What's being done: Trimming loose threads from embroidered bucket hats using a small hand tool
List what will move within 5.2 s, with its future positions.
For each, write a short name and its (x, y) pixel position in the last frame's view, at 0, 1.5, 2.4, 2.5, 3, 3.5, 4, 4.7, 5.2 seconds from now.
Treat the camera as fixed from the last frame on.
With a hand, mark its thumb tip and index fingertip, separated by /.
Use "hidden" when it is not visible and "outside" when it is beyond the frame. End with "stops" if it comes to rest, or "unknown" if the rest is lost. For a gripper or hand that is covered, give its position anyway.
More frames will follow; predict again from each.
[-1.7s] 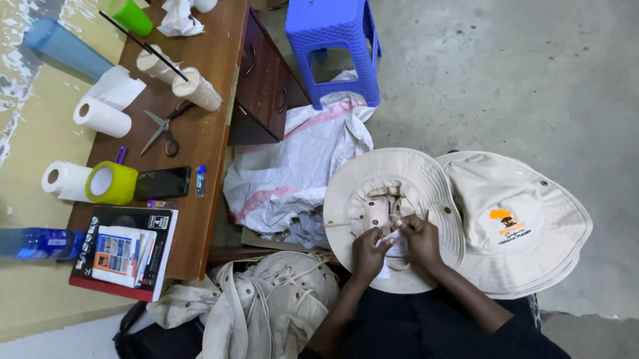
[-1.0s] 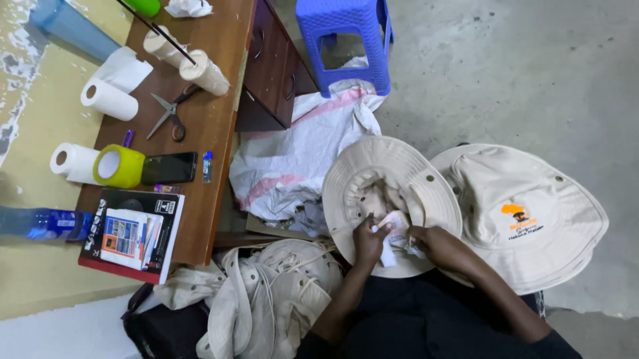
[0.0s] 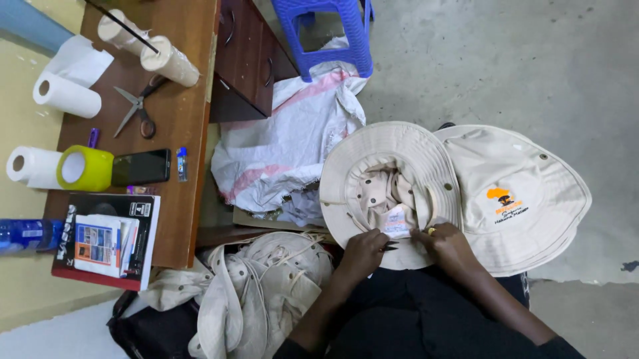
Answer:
beige bucket hat: (390, 193) (290, 286) stops
beige bucket hat with orange logo: (511, 197) (511, 197) (489, 199) (490, 199) (473, 196) (432, 205) (432, 208) (421, 204) (428, 193)
small thread snips: (387, 246) (282, 225) hidden hidden hidden hidden hidden (364, 204) (421, 215)
white embroidery backing scrap: (396, 222) (381, 222) hidden hidden hidden hidden hidden hidden hidden
left hand: (384, 243)/(386, 244) (289, 239)/(286, 230) (301, 191)/(297, 193) (300, 188)/(301, 190) (385, 183)/(386, 185) (406, 204)/(398, 189) (396, 192)/(392, 196) (379, 210)/(350, 186) (422, 233)/(424, 206)
right hand: (423, 238)/(413, 233) (391, 224)/(383, 215) (420, 263)/(421, 255) (435, 280)/(429, 248) (453, 259)/(435, 232) (393, 285)/(396, 272) (475, 239)/(463, 232) (437, 229)/(427, 218) (445, 238)/(431, 196)

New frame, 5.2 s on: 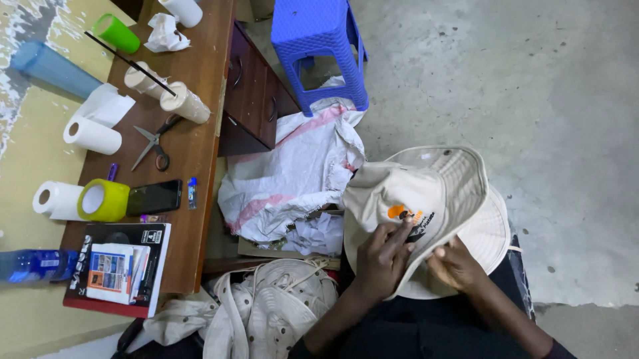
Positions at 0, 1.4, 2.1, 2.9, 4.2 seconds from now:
small thread snips: (407, 227) (408, 238) (409, 238) (413, 241) (398, 228)
left hand: (410, 244)/(409, 219) (404, 252)/(404, 227) (406, 251)/(404, 226) (408, 252)/(407, 231) (387, 249)/(391, 227)
right hand: (434, 250)/(420, 213) (424, 238)/(420, 212) (427, 238)/(422, 215) (426, 240)/(423, 214) (473, 252)/(436, 240)

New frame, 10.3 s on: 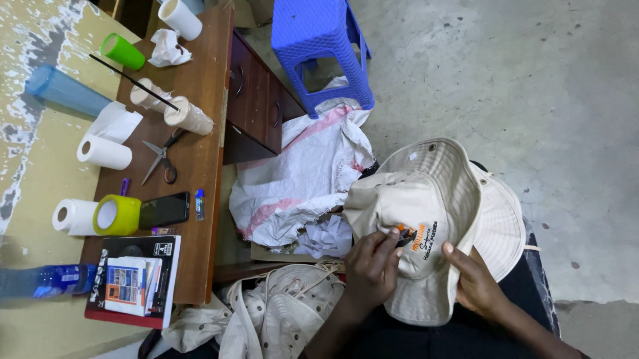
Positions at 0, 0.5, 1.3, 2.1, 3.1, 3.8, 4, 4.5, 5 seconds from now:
left hand: (397, 247)/(396, 230) (396, 248)/(395, 230) (397, 246)/(392, 232) (388, 241)/(395, 231) (380, 247)/(398, 230) (383, 238)/(394, 226) (382, 239)/(395, 226) (387, 241)/(394, 226) (389, 243)/(398, 227)
right hand: (443, 244)/(418, 228) (442, 245)/(419, 228) (441, 246)/(417, 229) (457, 262)/(422, 230) (455, 245)/(433, 216) (445, 249)/(427, 221) (440, 251)/(420, 226) (431, 255)/(418, 229) (429, 256)/(416, 231)

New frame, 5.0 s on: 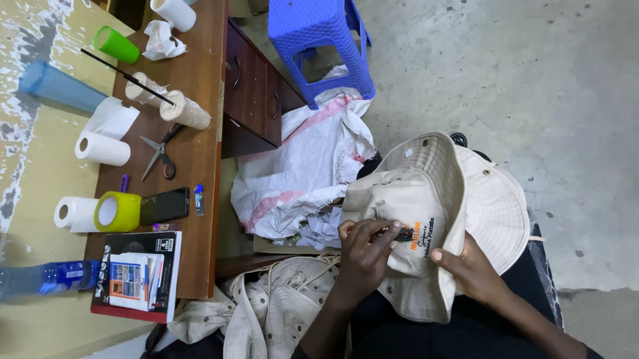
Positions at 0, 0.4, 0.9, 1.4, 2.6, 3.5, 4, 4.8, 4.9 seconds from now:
left hand: (391, 239)/(399, 223) (392, 239)/(390, 226) (388, 232)/(395, 228) stops
right hand: (431, 252)/(418, 226) (433, 252)/(421, 224) (429, 255)/(419, 226) (429, 256)/(427, 217) (451, 240)/(434, 222) (448, 237)/(431, 222) (447, 239)/(430, 219) stops

